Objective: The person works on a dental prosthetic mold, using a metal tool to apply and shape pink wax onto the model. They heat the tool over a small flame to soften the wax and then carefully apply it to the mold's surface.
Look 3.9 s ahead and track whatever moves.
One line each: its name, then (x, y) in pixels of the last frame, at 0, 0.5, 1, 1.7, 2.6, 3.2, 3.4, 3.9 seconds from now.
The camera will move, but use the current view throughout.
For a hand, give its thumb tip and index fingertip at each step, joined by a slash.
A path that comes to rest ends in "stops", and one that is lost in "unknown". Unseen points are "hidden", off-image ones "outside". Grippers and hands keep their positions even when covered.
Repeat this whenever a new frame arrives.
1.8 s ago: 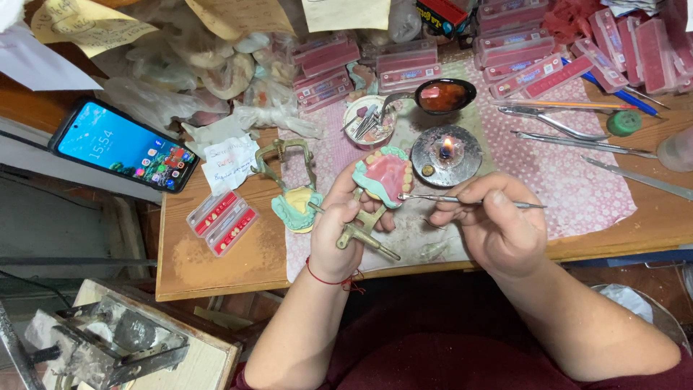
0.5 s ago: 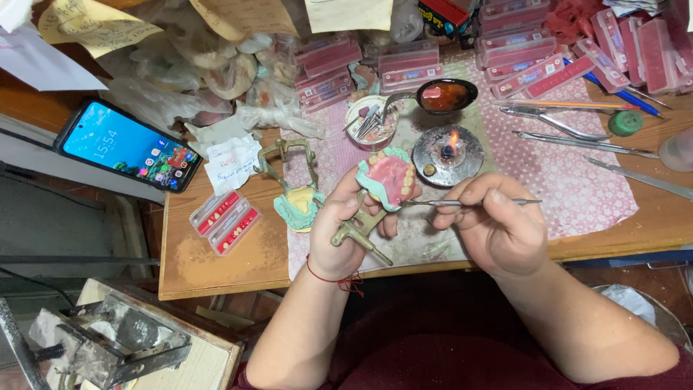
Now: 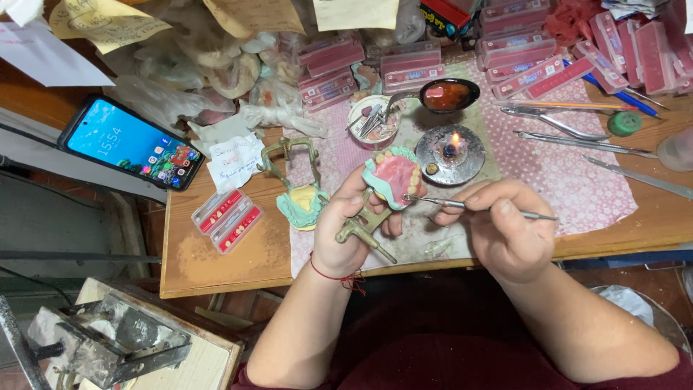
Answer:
metal wax spatula with pointed end: (481, 207) (478, 200) (476, 194) (477, 199) (480, 198) (481, 205) (483, 202) (523, 180)
left hand: (361, 200)/(390, 151) (358, 202)/(395, 157) (358, 209)/(399, 163) (360, 206)/(407, 161) (361, 205)/(400, 159) (363, 203)/(385, 155) stops
right hand: (500, 205)/(471, 205) (501, 198)/(476, 201) (503, 188)/(482, 189) (500, 192)/(479, 195) (506, 190)/(481, 194) (503, 197)/(472, 203) (505, 196)/(476, 200) (535, 175)/(506, 172)

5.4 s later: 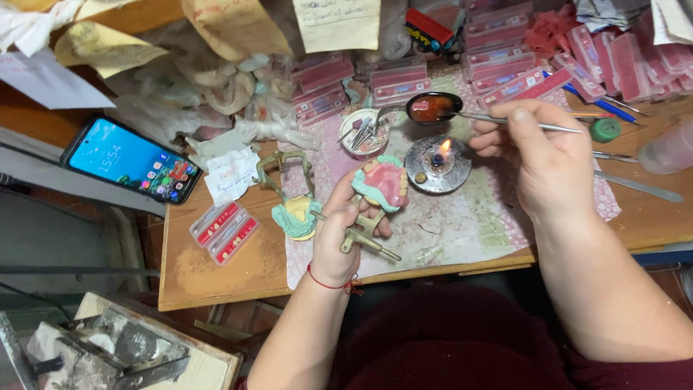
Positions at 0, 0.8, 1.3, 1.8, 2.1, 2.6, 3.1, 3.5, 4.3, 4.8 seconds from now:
upper dental model with pink wax on articulator arm: (379, 188) (375, 189) (377, 188) (380, 189) (380, 189) (377, 189) (379, 206) (378, 212) stops
metal wax spatula with pointed end: (514, 122) (455, 201) (445, 207) (430, 210) (432, 212) (509, 158) (512, 161) (486, 217) (459, 240) (478, 261)
left hand: (354, 211)/(372, 169) (352, 206)/(379, 173) (353, 207)/(377, 170) (359, 204)/(370, 165) (359, 203)/(371, 163) (357, 208)/(370, 166) (380, 232)/(380, 193) (371, 242)/(378, 202) (372, 249)/(380, 209) (372, 251)/(383, 208)
right hand: (512, 109)/(494, 112) (480, 199)/(460, 197) (471, 204)/(450, 201) (444, 201)/(432, 200) (445, 202)/(433, 204) (512, 138)/(499, 149) (513, 142)/(501, 152) (500, 205)/(473, 209) (485, 229)/(454, 233) (497, 259)/(466, 253)

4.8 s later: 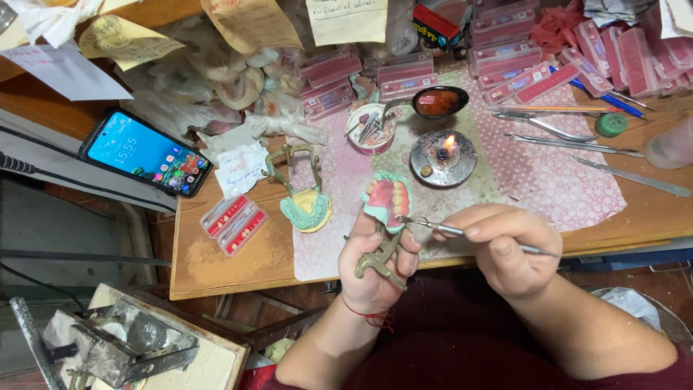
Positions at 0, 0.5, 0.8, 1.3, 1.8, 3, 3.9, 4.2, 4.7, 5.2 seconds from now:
upper dental model with pink wax on articulator arm: (387, 207) (388, 211) (388, 212) (381, 212) (374, 211) (175, 317) (186, 365) (227, 317) (257, 298) (274, 315)
lower green and yellow dental model on articulator frame: (305, 205) (305, 205) (305, 205) (305, 205) (305, 205) (305, 205) (331, 334) (338, 342) (344, 344) (361, 338)
metal wax spatula with pointed end: (480, 236) (479, 219) (481, 214) (540, 157) (530, 129) (513, 167) stops
left hand: (378, 240)/(389, 199) (377, 244)/(388, 204) (377, 244)/(388, 204) (374, 241)/(384, 193) (368, 245)/(378, 195) (204, 371)/(166, 312) (215, 341)/(207, 321) (270, 322)/(251, 297) (287, 303)/(270, 267) (290, 313)/(276, 282)
right hand: (501, 244)/(470, 239) (506, 215)/(475, 219) (511, 210)/(480, 214) (544, 146)/(522, 145) (524, 120)/(517, 121) (343, 213)/(339, 171) (290, 275)/(292, 295) (313, 259)/(296, 304) (335, 268)/(301, 286) (323, 261)/(320, 304)

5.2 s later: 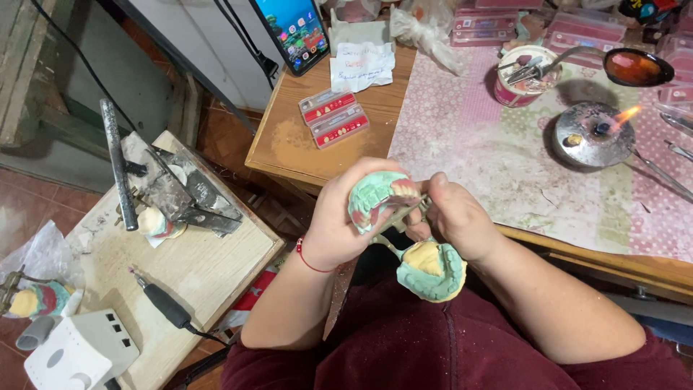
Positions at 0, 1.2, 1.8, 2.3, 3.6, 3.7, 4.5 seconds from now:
upper dental model with pink wax on articulator arm: (383, 202) (437, 169) (480, 171) (503, 151) (479, 160) (471, 162) (448, 161)
lower green and yellow dental model on articulator frame: (430, 266) (445, 203) (476, 205) (491, 185) (476, 191) (467, 192) (452, 185)
translucent plastic alcohol torch bottle: outside outside outside outside (560, 197) (574, 203) outside
left hand: (400, 206)/(400, 170) (411, 151)/(453, 132) (496, 234)/(493, 139) (517, 210)/(502, 113) (491, 213)/(479, 127) (484, 217)/(469, 132) (465, 217)/(442, 137)
right hand: (437, 176)/(407, 218) (453, 224)/(463, 172) (511, 240)/(555, 168) outside (536, 224)/(575, 167) (548, 226)/(593, 170) outside

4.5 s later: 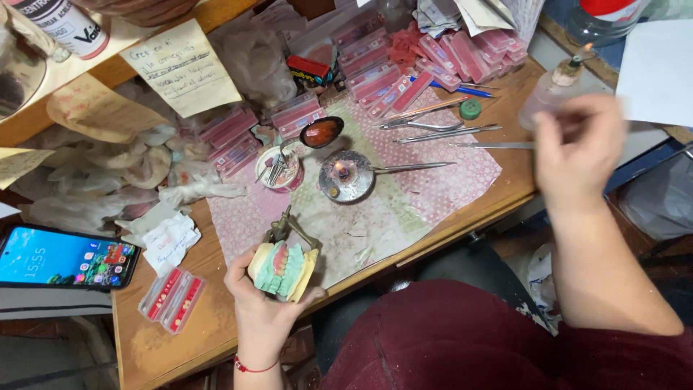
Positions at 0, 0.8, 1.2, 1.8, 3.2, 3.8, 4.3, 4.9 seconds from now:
long double-ended metal wax carver: (453, 133) (453, 133) (372, 208) (360, 217) (361, 219) (357, 209) (363, 234) (365, 249)
left hand: (321, 292)/(252, 256) (312, 309)/(259, 248) (308, 306)/(257, 244) stops
right hand: (545, 114)/(565, 111) (476, 139)/(459, 120) (326, 236)/(333, 225) (304, 248)/(315, 239) (301, 248)/(312, 240) (302, 242)/(309, 236) (303, 260)/(309, 253) (298, 268)/(305, 262)

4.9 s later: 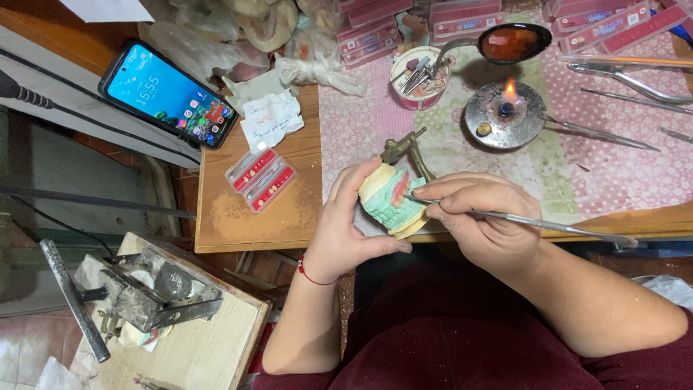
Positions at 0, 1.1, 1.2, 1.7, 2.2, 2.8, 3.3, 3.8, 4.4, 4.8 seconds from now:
long double-ended metal wax carver: (520, 219) (522, 211) (522, 209) (519, 193) (522, 175) (523, 180) (523, 179) (523, 189) (520, 202) (521, 191)
right hand: (428, 209)/(443, 206) (430, 204)/(449, 198) (431, 201)/(451, 197) (428, 194)/(443, 191) (432, 192)/(447, 188) (430, 195)/(445, 192) (429, 196)/(446, 192) (431, 200)/(445, 193) (428, 205)/(439, 200) (433, 201)/(443, 197)

